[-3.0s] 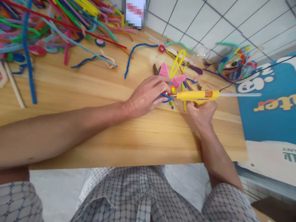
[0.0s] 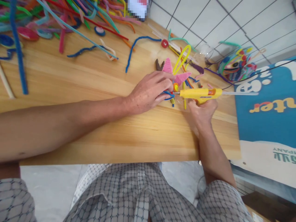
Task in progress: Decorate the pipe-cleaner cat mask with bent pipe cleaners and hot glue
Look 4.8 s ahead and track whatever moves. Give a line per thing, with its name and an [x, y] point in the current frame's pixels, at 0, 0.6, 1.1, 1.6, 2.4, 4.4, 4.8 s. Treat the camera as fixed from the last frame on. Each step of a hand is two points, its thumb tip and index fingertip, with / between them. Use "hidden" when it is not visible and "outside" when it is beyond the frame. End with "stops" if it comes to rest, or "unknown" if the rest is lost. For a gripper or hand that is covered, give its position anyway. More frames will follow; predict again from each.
yellow hot glue gun: [203, 94] [204, 93] [204, 94] [200, 92] [195, 90] stops
left hand: [168, 96]/[172, 93] [169, 95]/[174, 90] [168, 94]/[173, 92] [166, 93]/[171, 90] [169, 99]/[164, 89] [169, 96]/[169, 88] [169, 93]/[170, 92]

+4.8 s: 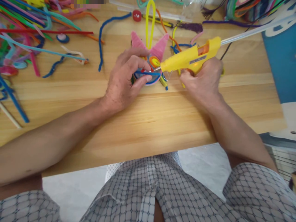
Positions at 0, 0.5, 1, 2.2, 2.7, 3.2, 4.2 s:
yellow hot glue gun: [193, 58] [193, 58] [194, 58] hidden hidden hidden [247, 42]
left hand: [150, 76]/[150, 73] [149, 77]/[151, 73] [150, 77]/[150, 72] [150, 78]/[152, 71] [149, 75]/[153, 70] [149, 78]/[156, 71] [152, 80]/[154, 74]

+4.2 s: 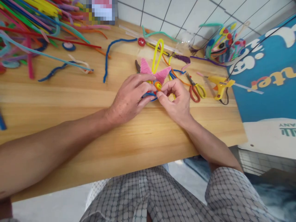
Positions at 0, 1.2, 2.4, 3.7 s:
left hand: [152, 97]/[155, 92] [153, 98]/[157, 88] [151, 88]/[155, 86] [153, 89]/[154, 88]
right hand: [154, 92]/[160, 92] [152, 91]/[159, 92] [150, 93]/[157, 91] [156, 93]/[161, 82]

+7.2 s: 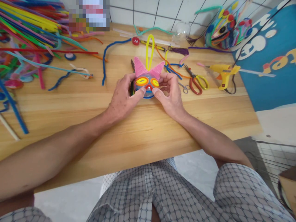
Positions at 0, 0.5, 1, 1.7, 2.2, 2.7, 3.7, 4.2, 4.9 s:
right hand: [149, 89]/[157, 76] [156, 86]/[158, 76] [154, 86]/[159, 75] [150, 86]/[160, 73] [153, 84]/[158, 74] [163, 79]/[165, 73] [184, 63]/[179, 78] [187, 59]/[183, 73] [178, 81]/[176, 87]

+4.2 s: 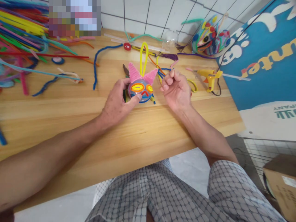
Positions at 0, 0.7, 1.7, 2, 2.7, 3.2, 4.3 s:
left hand: [141, 96]/[134, 83] [139, 92]/[137, 82] [145, 110]/[145, 113] [143, 112]/[143, 115] [142, 111]/[143, 114] [150, 112]/[148, 111] [150, 110]/[146, 115]
right hand: [175, 65]/[173, 78] [167, 86]/[166, 90] [147, 108]/[153, 107] [151, 106]/[153, 107] [145, 110]/[151, 109] [150, 106]/[153, 107] [147, 108]/[151, 108]

